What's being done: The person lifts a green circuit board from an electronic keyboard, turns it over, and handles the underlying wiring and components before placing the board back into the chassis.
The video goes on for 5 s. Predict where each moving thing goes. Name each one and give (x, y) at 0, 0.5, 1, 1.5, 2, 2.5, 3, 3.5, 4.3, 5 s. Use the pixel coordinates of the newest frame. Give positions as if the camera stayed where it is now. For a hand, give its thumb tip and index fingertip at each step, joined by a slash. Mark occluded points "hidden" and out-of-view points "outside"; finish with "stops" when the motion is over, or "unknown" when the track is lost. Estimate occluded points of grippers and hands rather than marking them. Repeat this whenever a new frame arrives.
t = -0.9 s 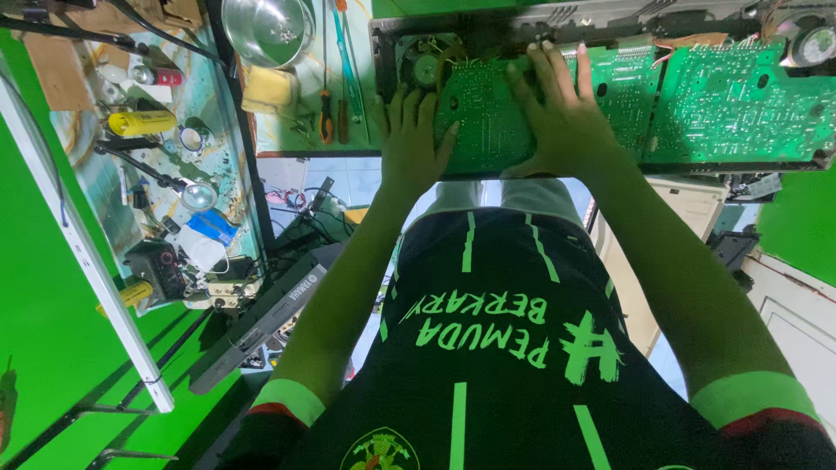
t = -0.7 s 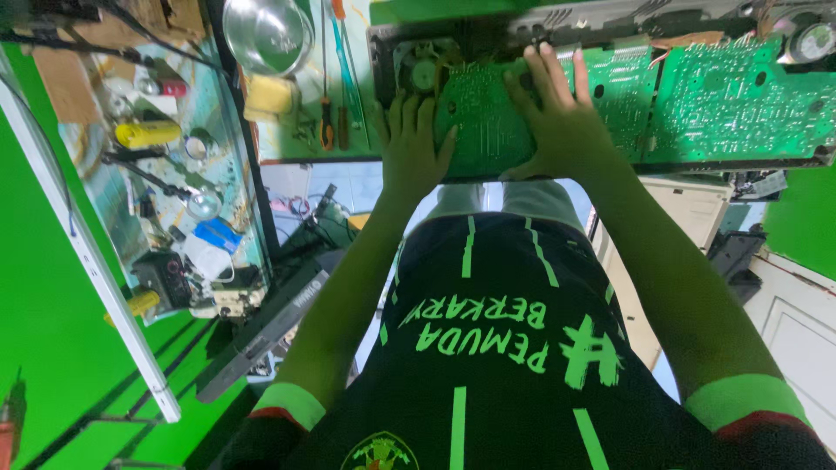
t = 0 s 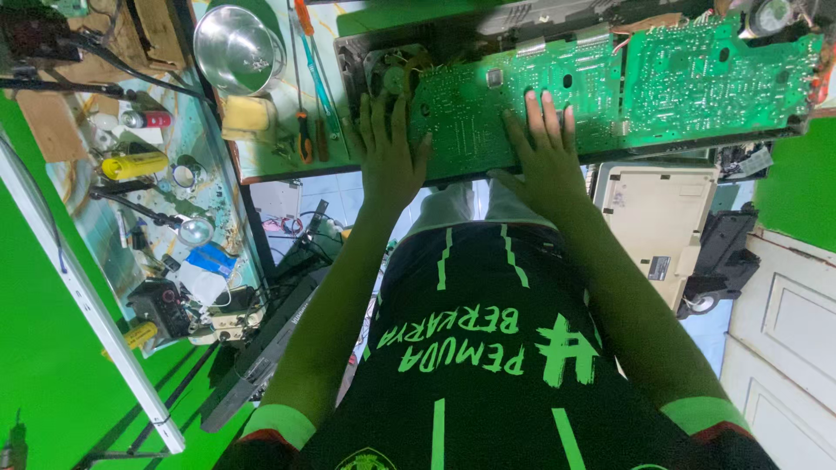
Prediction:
long green circuit board: (606, 97) (606, 97) (606, 97) (606, 97) (606, 97) (606, 97) (606, 97) (606, 97) (586, 80) (588, 73)
left hand: (428, 137)/(399, 97) (450, 180)/(448, 172) (494, 177)/(489, 152) (547, 210)/(540, 205) (518, 243)/(514, 237) (520, 239)/(516, 231) (410, 173)/(414, 164) (400, 151)/(409, 152) (410, 160)/(361, 123) (421, 168)/(396, 117)
right hand: (488, 176)/(509, 111) (518, 165)/(523, 158) (608, 152)/(614, 118) (673, 195)/(669, 182) (648, 212)/(641, 209) (668, 208)/(658, 201) (592, 140)/(569, 138) (542, 129)/(529, 136) (562, 143)/(561, 137) (559, 137)/(557, 135)

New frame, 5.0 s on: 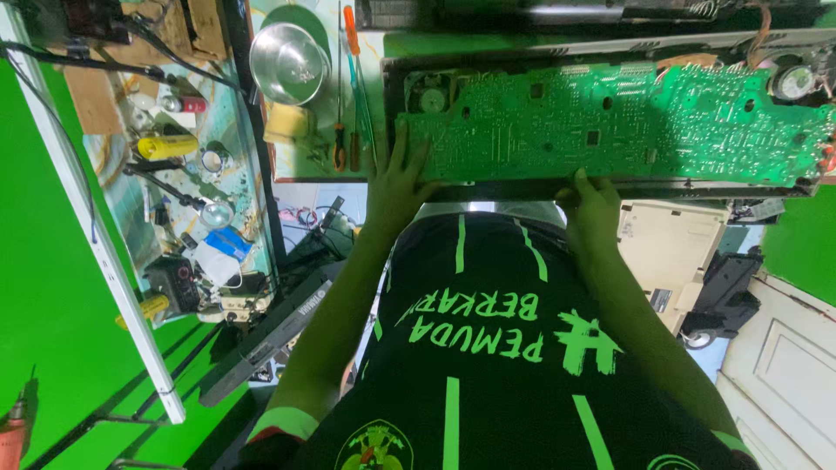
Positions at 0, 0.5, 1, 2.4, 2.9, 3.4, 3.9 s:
long green circuit board: (617, 127) (614, 127) (608, 131) (594, 135) (601, 139) (607, 118) (620, 55)
left hand: (445, 186)/(427, 136) (446, 187)/(436, 139) (451, 188)/(438, 138) (419, 175)/(408, 147) (441, 195)/(427, 155) (432, 134)/(426, 117) (411, 75)/(410, 63)
right hand: (581, 171)/(579, 169) (583, 173)/(579, 177) (585, 174)/(582, 176) (606, 172)/(603, 167) (602, 175)/(598, 177) (603, 140)/(633, 139) (627, 67)/(628, 38)

